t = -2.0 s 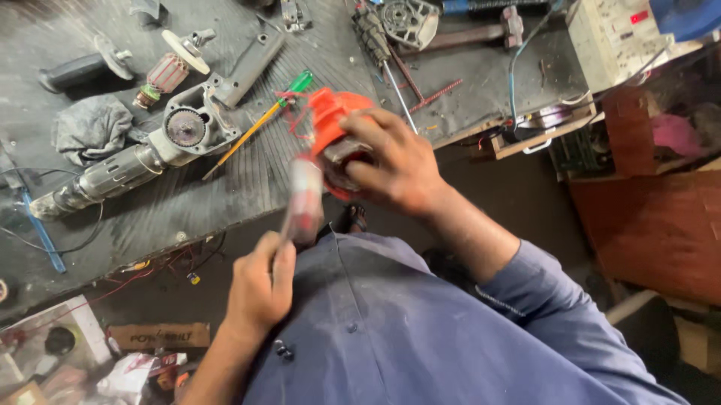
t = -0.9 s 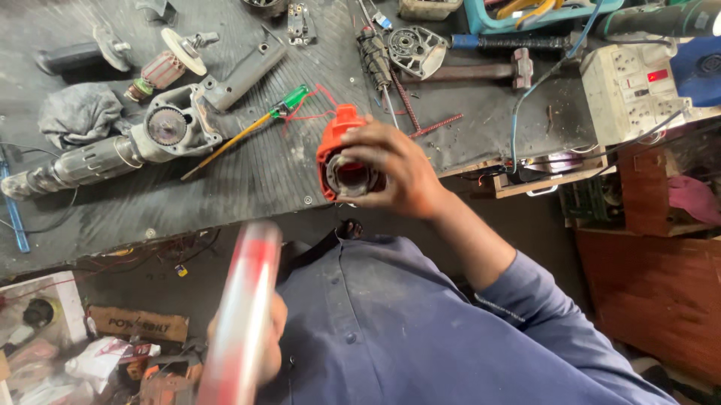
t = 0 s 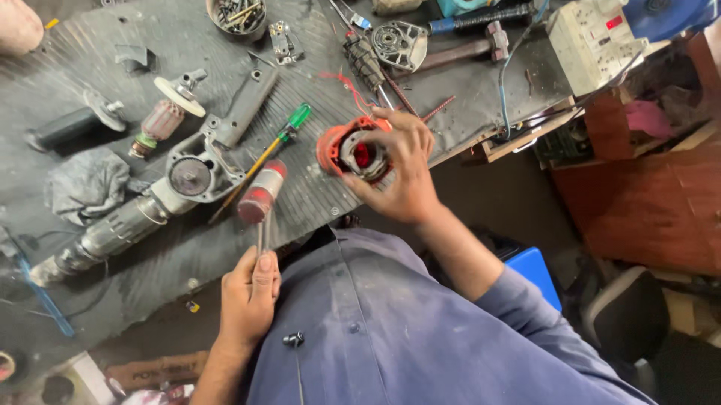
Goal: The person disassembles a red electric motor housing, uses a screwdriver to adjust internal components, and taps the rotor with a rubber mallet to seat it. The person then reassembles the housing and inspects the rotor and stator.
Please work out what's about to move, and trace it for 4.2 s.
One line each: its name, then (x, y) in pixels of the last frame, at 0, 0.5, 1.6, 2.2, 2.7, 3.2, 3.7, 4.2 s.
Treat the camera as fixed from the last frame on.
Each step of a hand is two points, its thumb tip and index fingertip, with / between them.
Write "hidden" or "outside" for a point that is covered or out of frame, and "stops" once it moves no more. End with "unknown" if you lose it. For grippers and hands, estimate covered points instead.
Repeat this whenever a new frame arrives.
red plastic motor housing: (342, 146) (350, 147) (360, 145) (369, 143) (361, 148) (358, 116) (492, 44) (492, 44)
grey metal stator with red wires: (364, 155) (370, 155) (370, 170) (387, 146) (378, 145) (371, 151) (363, 110) (379, 105)
red-headed mallet with grey grip: (263, 196) (287, 186) (286, 278) (267, 184) (306, 187) (281, 243) (273, 204) (320, 170)
left hand: (266, 255)/(276, 271) (277, 245)/(282, 265) (288, 266)/(304, 257) (278, 235)/(284, 248) (301, 245)/(299, 260) (289, 263)/(292, 253) (280, 248)/(285, 255) (305, 212)/(297, 194)
right hand: (348, 179)/(375, 129) (371, 196)/(369, 132) (366, 197)/(362, 153) (363, 162)/(389, 123) (361, 167)/(388, 124) (350, 172)/(380, 127) (351, 132)/(377, 89) (375, 126)/(402, 76)

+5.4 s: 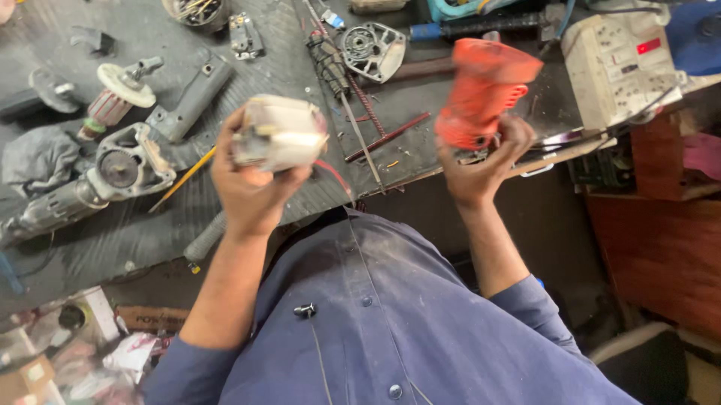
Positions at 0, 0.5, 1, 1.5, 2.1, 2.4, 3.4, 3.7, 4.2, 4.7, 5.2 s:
red plastic motor housing: (484, 92) (442, 77) (426, 99) stops
grey metal stator with red wires: (279, 133) (250, 212) (275, 244) (279, 238) (298, 264) (290, 285) (235, 259) (232, 277) (239, 285) (249, 281) (248, 279)
left hand: (304, 173)/(263, 110) (216, 260)/(280, 186) (261, 289)/(289, 204) (268, 281)/(292, 211) (302, 312)/(304, 218) (300, 332)/(304, 244) (229, 291)/(222, 232) (225, 309)/(226, 243) (228, 322)/(234, 249) (241, 323)/(252, 245) (246, 295)/(250, 252)
right hand: (441, 132)/(504, 106) (424, 123)/(468, 91) (321, 284)/(327, 259) (315, 253)/(314, 237) (327, 311)/(280, 207) (338, 305)/(271, 238) (261, 251)/(273, 248) (262, 267)/(272, 271) (278, 285)/(280, 283) (240, 329)/(246, 240) (261, 301)/(251, 247)

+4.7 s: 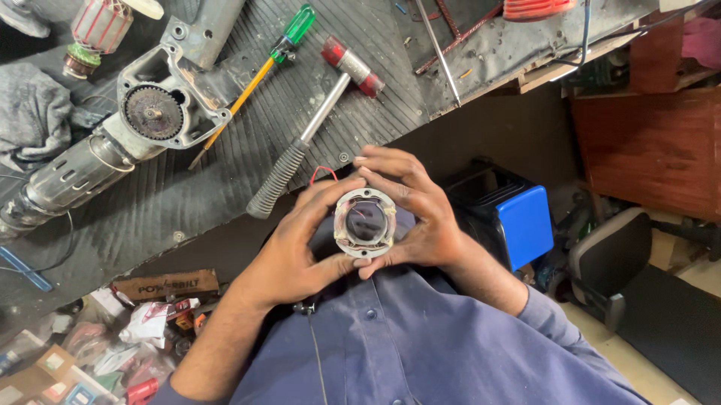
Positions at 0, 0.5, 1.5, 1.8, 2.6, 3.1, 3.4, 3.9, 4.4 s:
grey metal stator with red wires: (365, 222) (354, 220) (376, 228) (381, 228) (402, 337) (408, 153) (389, 192) (359, 190) (346, 224)
left hand: (364, 267)/(357, 181) (360, 238)/(348, 189) (347, 241)/(365, 193) (345, 248)/(365, 193) (396, 328)/(409, 304) (315, 203)/(304, 197) (304, 142)/(301, 134) (307, 230)/(309, 222) (323, 217)/(326, 153)
right hand: (362, 273)/(360, 175) (363, 242)/(356, 183) (375, 256)/(378, 189) (381, 263)/(382, 188) (477, 327)/(445, 322) (437, 155)/(403, 124) (422, 192)/(368, 156) (356, 222)/(373, 153) (334, 259)/(355, 192)

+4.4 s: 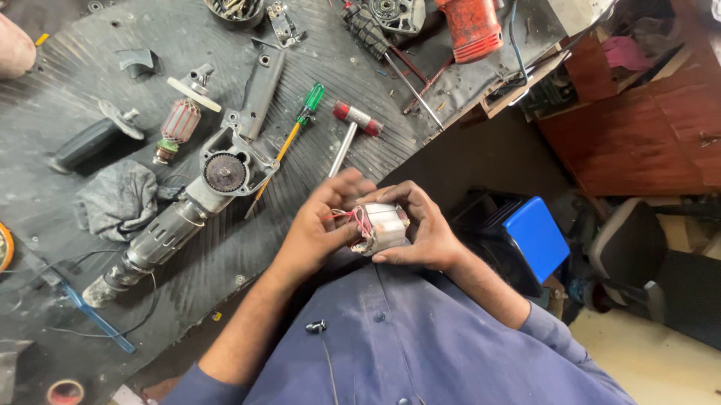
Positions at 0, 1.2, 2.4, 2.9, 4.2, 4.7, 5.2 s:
grey metal stator with red wires: (381, 227) (438, 145) (437, 124) (433, 124) (398, 117) (178, 0) (188, 2)
left hand: (362, 225)/(354, 176) (416, 171)/(428, 153) (424, 145)/(419, 134) (413, 144)/(406, 142) (420, 127)/(370, 94) (207, 17)/(170, 8) outside
right hand: (378, 257)/(382, 201) (448, 169)/(411, 132) (435, 162)/(430, 106) (433, 160)/(427, 121) (398, 141)/(427, 94) (407, 137)/(437, 78) (446, 148)/(482, 106)

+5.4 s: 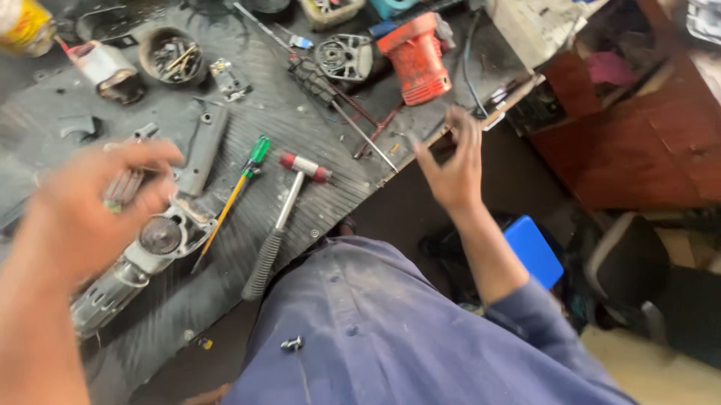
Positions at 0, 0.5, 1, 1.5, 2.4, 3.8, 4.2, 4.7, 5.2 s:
red plastic motor housing: (417, 60) (410, 66) (293, 219) (315, 223) (333, 269) (326, 236) (320, 233) (329, 229) (328, 226)
green-handled screwdriver with yellow shaft: (235, 195) (235, 195) (235, 195) (235, 195) (235, 195) (238, 136) (287, 275) (298, 252) (309, 252)
left hand: (170, 192)/(164, 156) (233, 291)/(231, 279) (297, 265)/(254, 201) (323, 268)/(282, 209) (325, 300)/(298, 244) (242, 155)/(220, 128) (258, 334)/(287, 322) (294, 265)/(319, 243) (316, 266)/(325, 245)
right hand: (413, 142)/(452, 107) (384, 98)/(431, 47) (327, 229)/(313, 196) (319, 239)/(309, 205) (342, 277)/(329, 222) (322, 275)/(334, 211) (315, 278)/(329, 210) (313, 275)/(328, 205) (315, 276)/(330, 203)

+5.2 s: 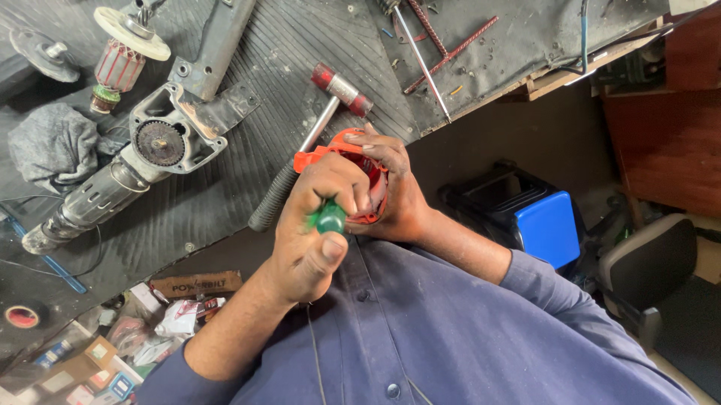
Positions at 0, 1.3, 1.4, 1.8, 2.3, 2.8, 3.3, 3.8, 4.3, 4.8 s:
red plastic motor housing: (358, 175) (352, 173) (352, 175) (349, 175) (356, 157) (350, 165) (358, 161) (372, 160) (297, 156) (348, 133)
green-handled screwdriver with yellow shaft: (331, 214) (336, 213) (336, 220) (335, 219) (341, 192) (342, 183) (343, 180) (344, 176) (345, 172) (324, 210)
left hand: (338, 247)/(352, 210) (331, 290)/(319, 285) (335, 300)/(325, 292) (333, 298)/(324, 289) (338, 268)/(329, 265) (341, 247)/(333, 248) (348, 196)/(343, 207) (359, 182)/(355, 193) (385, 167)/(377, 172) (361, 200)/(364, 199)
right hand: (330, 222)/(366, 149) (333, 214)/(364, 147) (333, 211)/(366, 146) (335, 211)/(365, 144) (338, 197)/(370, 113) (334, 202)/(361, 124) (333, 208)/(361, 131) (334, 202)/(365, 136) (352, 176)/(347, 158) (340, 207)/(361, 153)

